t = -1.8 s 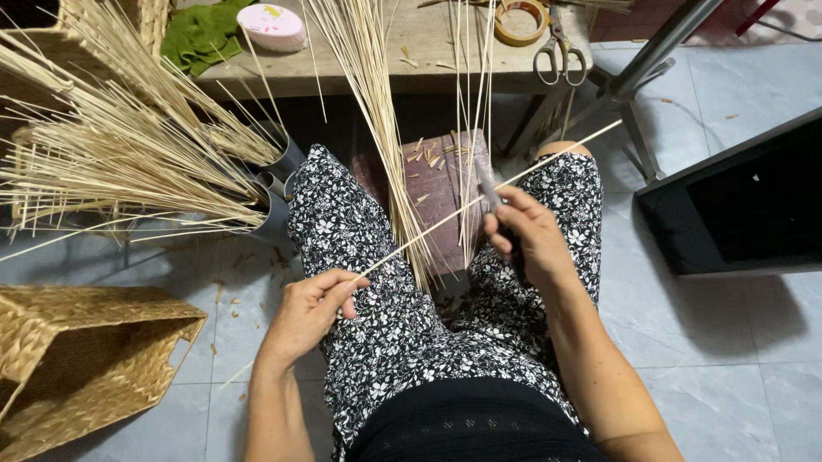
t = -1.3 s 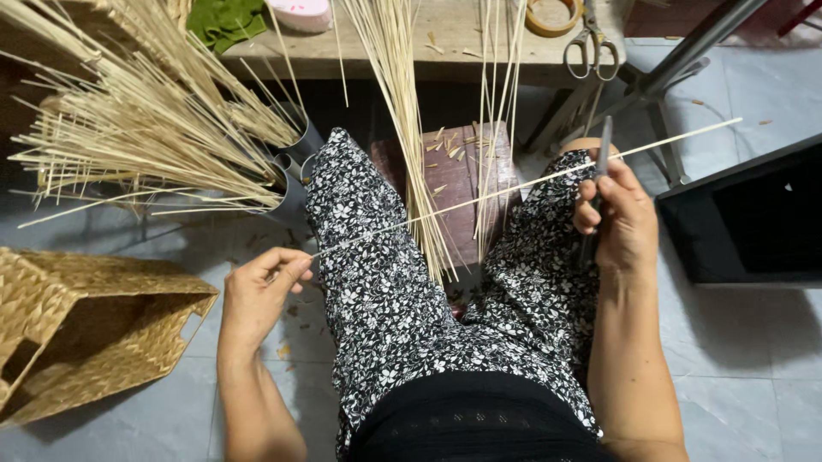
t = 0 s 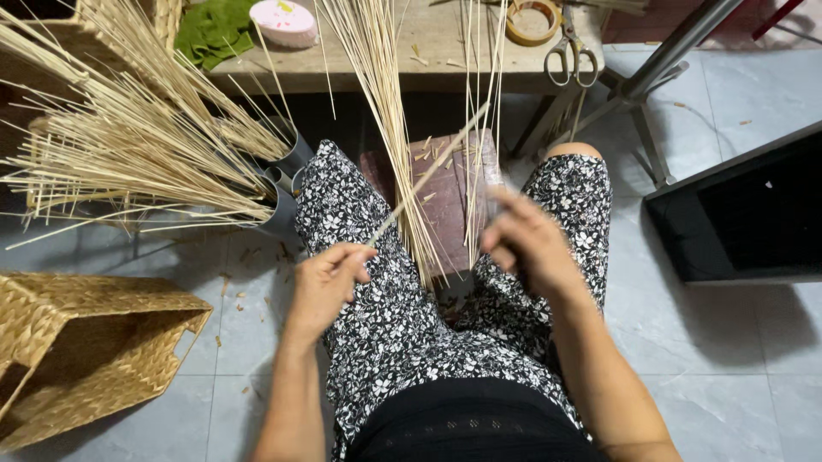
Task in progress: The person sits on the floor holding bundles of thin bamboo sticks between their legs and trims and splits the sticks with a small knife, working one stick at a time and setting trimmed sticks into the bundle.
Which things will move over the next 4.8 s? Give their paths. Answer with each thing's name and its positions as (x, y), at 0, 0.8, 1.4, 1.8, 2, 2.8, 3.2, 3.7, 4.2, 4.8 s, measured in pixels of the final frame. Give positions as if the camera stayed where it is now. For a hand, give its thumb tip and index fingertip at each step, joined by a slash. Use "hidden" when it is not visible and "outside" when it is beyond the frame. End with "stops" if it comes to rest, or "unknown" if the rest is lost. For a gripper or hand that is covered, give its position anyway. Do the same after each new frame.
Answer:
small knife with black handle: (506, 231) (565, 204) (465, 284) (446, 297) (432, 272) (512, 218) (569, 204) (596, 204) (539, 218) (542, 202)
thin bamboo stick: (379, 234) (272, 283) (139, 345) (183, 285) (372, 230) (403, 227) (361, 237) (346, 234) (331, 243) (348, 245)
left hand: (362, 256)/(374, 253) (268, 245)/(274, 236) outside/(48, 455) (171, 330)/(165, 322) (310, 268)/(311, 260) (300, 281)/(303, 274) (266, 276)/(265, 271) (268, 270)/(268, 265) (268, 275)/(269, 270) (275, 282)/(277, 276)
right hand: (505, 219)/(491, 190) (569, 189)/(559, 166) (459, 283)/(428, 264) (437, 290)/(404, 263) (429, 272)/(406, 230) (510, 208)/(502, 180) (572, 191)/(572, 163) (599, 191)/(598, 151) (536, 203)/(526, 172) (543, 188)/(550, 147)

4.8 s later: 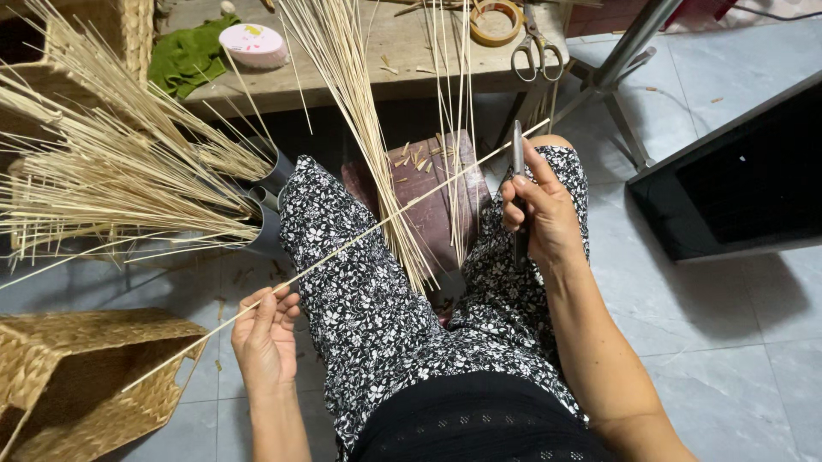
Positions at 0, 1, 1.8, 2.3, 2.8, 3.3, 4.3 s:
small knife with black handle: (519, 193) (485, 227) (524, 220) (489, 217) (509, 199) (464, 230) (430, 194)
thin bamboo stick: (334, 253) (405, 243) (415, 227) (387, 239) (373, 261) (374, 271) (346, 228)
left hand: (266, 296)/(268, 291) (382, 255)/(383, 233) (423, 201)/(434, 205) (404, 215)/(414, 216) (393, 242)/(397, 240) (414, 236)/(418, 232) (365, 209)/(373, 211)
right hand: (517, 179)/(521, 139) (485, 222)/(465, 181) (533, 214)/(529, 172) (486, 215)/(474, 177) (505, 184)/(499, 156) (456, 223)/(436, 205) (415, 191)/(388, 166)

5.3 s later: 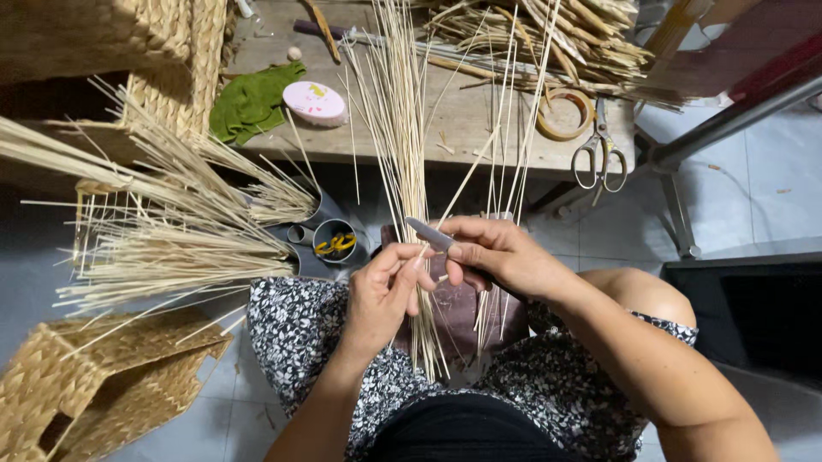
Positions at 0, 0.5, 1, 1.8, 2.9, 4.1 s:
small knife with black handle: (465, 254) (556, 178) (508, 223) (500, 232) (519, 220) (626, 169)
thin bamboo stick: (420, 254) (424, 254) (448, 238) (441, 228) (442, 225) (436, 180)
left hand: (417, 260)/(431, 256) (410, 263)/(423, 265) (435, 252)/(448, 245) (433, 240)/(446, 236) (423, 248)/(436, 246) (381, 262)/(396, 258)
right hand: (453, 251)/(426, 234) (547, 157)/(529, 135) (492, 218)/(470, 192) (504, 219)/(483, 184) (516, 204)/(501, 170) (622, 143)/(609, 118)

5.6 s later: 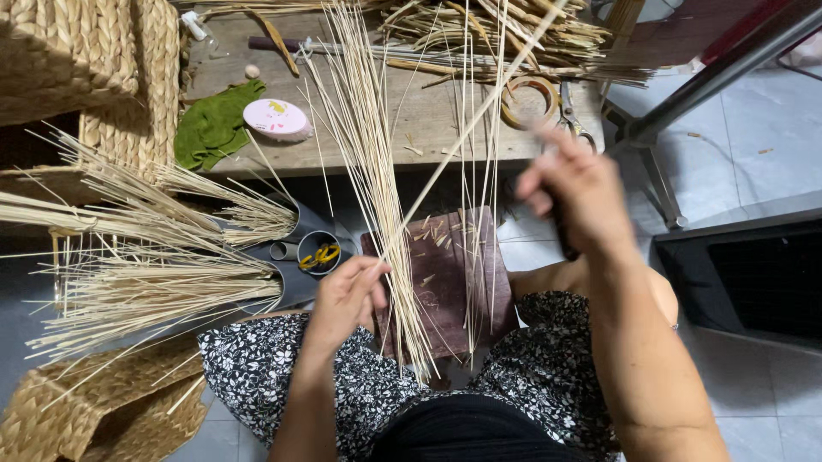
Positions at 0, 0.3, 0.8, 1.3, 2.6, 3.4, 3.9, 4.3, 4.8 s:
small knife with black handle: (555, 195) (466, 230) (486, 213) (617, 151) (518, 206) (583, 136) (538, 124) (518, 135) (512, 143)
thin bamboo stick: (450, 157) (469, 164) (486, 157) (542, 157) (504, 153) (463, 191) hidden hidden hidden
left hand: (376, 270)/(390, 269) (419, 256)/(434, 253) (401, 268)/(416, 270) (320, 316)/(337, 312) (380, 280)/(392, 278) (446, 296)/(453, 289) (434, 261)/(433, 246) (365, 216)/(355, 210) (364, 213)/(366, 216)
right hand: (542, 160)/(531, 131) (453, 222)/(435, 204) (472, 200)/(455, 189) (617, 121)/(607, 101) (504, 182)/(489, 160) (579, 108)/(566, 75) (525, 97)/(508, 87) (497, 114)/(482, 107) (496, 122)/(478, 114)

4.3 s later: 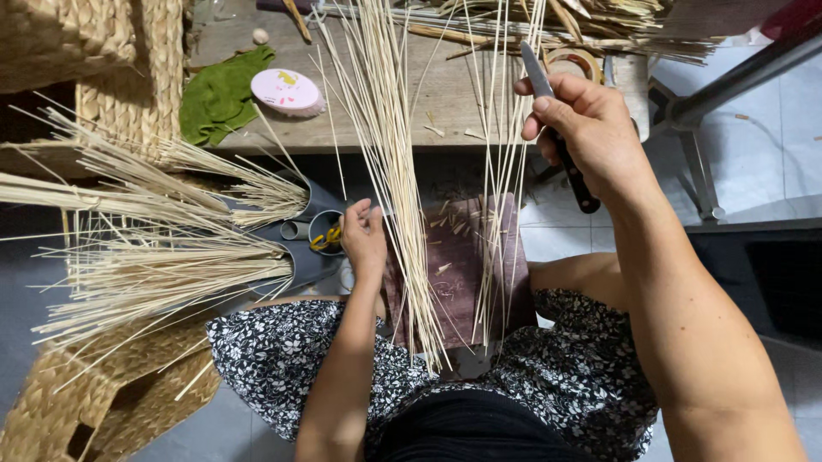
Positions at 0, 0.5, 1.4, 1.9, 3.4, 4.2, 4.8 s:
small knife with black handle: (557, 126) (551, 136) (484, 211) (553, 121) (459, 224) (451, 232) (441, 233)
thin bamboo stick: (369, 173) (367, 184) (454, 169) (438, 196) (390, 228) (377, 243) (377, 249)
left hand: (379, 202)/(369, 195) (378, 199)/(381, 202) (409, 265)/(415, 260) (369, 292)/(375, 289) (403, 210)/(399, 183) (386, 224)/(383, 194) (392, 236)/(375, 187)
right hand: (536, 101)/(517, 91) (533, 111)/(513, 100) (464, 199)/(439, 182) (536, 95)/(518, 85) (448, 225)/(419, 165) (439, 231)/(413, 178) (432, 234)/(399, 190)

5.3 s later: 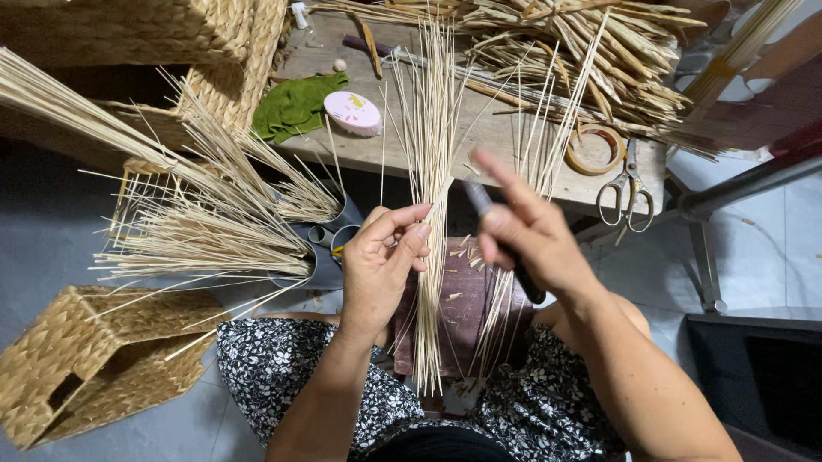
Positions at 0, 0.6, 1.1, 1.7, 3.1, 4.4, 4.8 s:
small knife with black handle: (501, 237) (476, 244) (495, 240) (467, 242) (504, 224) (554, 192) (584, 182)
thin bamboo stick: (403, 253) (386, 294) (380, 292) (400, 267) (472, 182) (513, 177) (530, 171)
left hand: (426, 229)/(430, 207) (418, 252)/(422, 246) (406, 255)/(412, 247) (409, 259)/(414, 260) (399, 274)/(411, 273) (387, 288)/(400, 272) (370, 285)/(382, 268)
right hand: (490, 217)/(481, 159) (461, 230)/(440, 207) (484, 220)/(465, 184) (449, 230)/(432, 221) (479, 198)/(461, 182) (553, 157)/(543, 125) (591, 141)/(582, 110)

